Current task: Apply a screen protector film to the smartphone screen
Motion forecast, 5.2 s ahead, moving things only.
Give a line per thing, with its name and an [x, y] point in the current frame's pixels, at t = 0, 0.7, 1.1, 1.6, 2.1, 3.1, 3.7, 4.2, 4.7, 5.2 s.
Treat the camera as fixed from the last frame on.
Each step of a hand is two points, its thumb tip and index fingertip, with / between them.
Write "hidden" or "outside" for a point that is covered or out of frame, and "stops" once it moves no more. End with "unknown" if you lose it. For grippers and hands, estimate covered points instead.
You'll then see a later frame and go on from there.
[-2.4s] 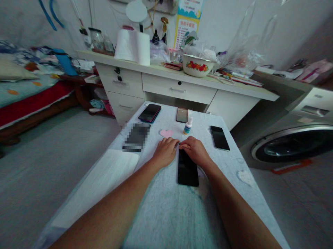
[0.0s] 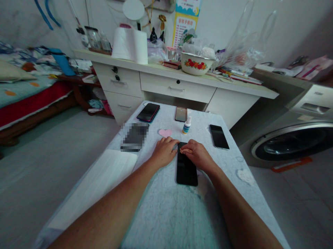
small orange cleaning cloth: [183, 151] [188, 166] [190, 151] [194, 144] [191, 146] [180, 146] [181, 165] [183, 179] [191, 177] [185, 165]
right hand: [184, 151]/[180, 152] [187, 170]/[184, 171] [190, 151]/[188, 151] [193, 143]/[191, 144] [192, 145]/[189, 146] [180, 147]/[177, 148] [180, 166]/[175, 169] [182, 182]/[177, 186] [190, 179]/[187, 185] [187, 165]/[183, 166]

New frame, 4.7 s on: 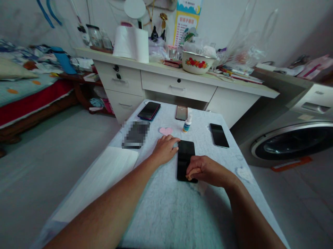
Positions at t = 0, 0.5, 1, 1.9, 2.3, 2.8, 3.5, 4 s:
small orange cleaning cloth: [191, 174] [186, 162] [181, 174] [200, 180] [200, 177] [199, 162] [201, 168] [197, 150]
right hand: [191, 176]/[187, 181] [187, 162]/[183, 163] [180, 176]/[177, 181] [201, 183]/[196, 187] [200, 182]/[198, 185] [200, 163]/[196, 163] [201, 172]/[198, 170] [198, 152]/[196, 151]

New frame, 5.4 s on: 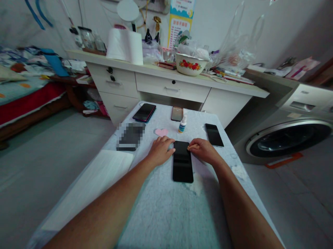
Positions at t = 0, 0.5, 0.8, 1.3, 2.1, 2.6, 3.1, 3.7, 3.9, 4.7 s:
small orange cleaning cloth: [191, 147] [188, 142] [183, 142] [192, 142] [178, 141] [179, 141] [177, 142] [176, 144] [177, 147] [177, 160]
right hand: [190, 149]/[189, 149] [188, 142]/[187, 143] [183, 141]/[181, 142] [191, 143]/[188, 143] [177, 140]/[176, 142] [178, 141]/[177, 142] [176, 141]/[174, 144] [175, 143]/[173, 145] [176, 147]/[173, 150] [176, 160]/[172, 163]

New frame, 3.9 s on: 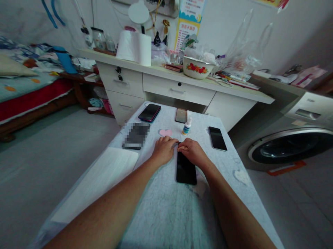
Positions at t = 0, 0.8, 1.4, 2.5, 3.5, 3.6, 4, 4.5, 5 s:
small orange cleaning cloth: [181, 149] [181, 161] [182, 163] [181, 177] [182, 172] [181, 173] [189, 175] [183, 176] [195, 178]
right hand: [180, 149]/[177, 151] [180, 161]/[176, 163] [180, 164]/[177, 165] [182, 180]/[178, 184] [181, 174]/[178, 175] [181, 176]/[178, 178] [190, 179]/[187, 183] [183, 179]/[180, 182] [198, 180]/[193, 186]

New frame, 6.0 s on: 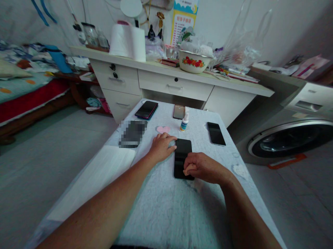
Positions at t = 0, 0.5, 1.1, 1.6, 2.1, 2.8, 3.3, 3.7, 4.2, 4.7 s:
small orange cleaning cloth: [188, 169] [186, 159] [185, 159] [184, 163] [184, 151] [184, 147] [184, 151] [184, 146] stops
right hand: [191, 172]/[187, 175] [187, 160]/[184, 162] [186, 159]/[181, 161] [185, 165]/[180, 166] [184, 151]/[181, 151] [185, 148]/[182, 148] [184, 151]/[181, 151] [185, 145]/[182, 145] [188, 143]/[185, 144] [186, 147]/[183, 146]

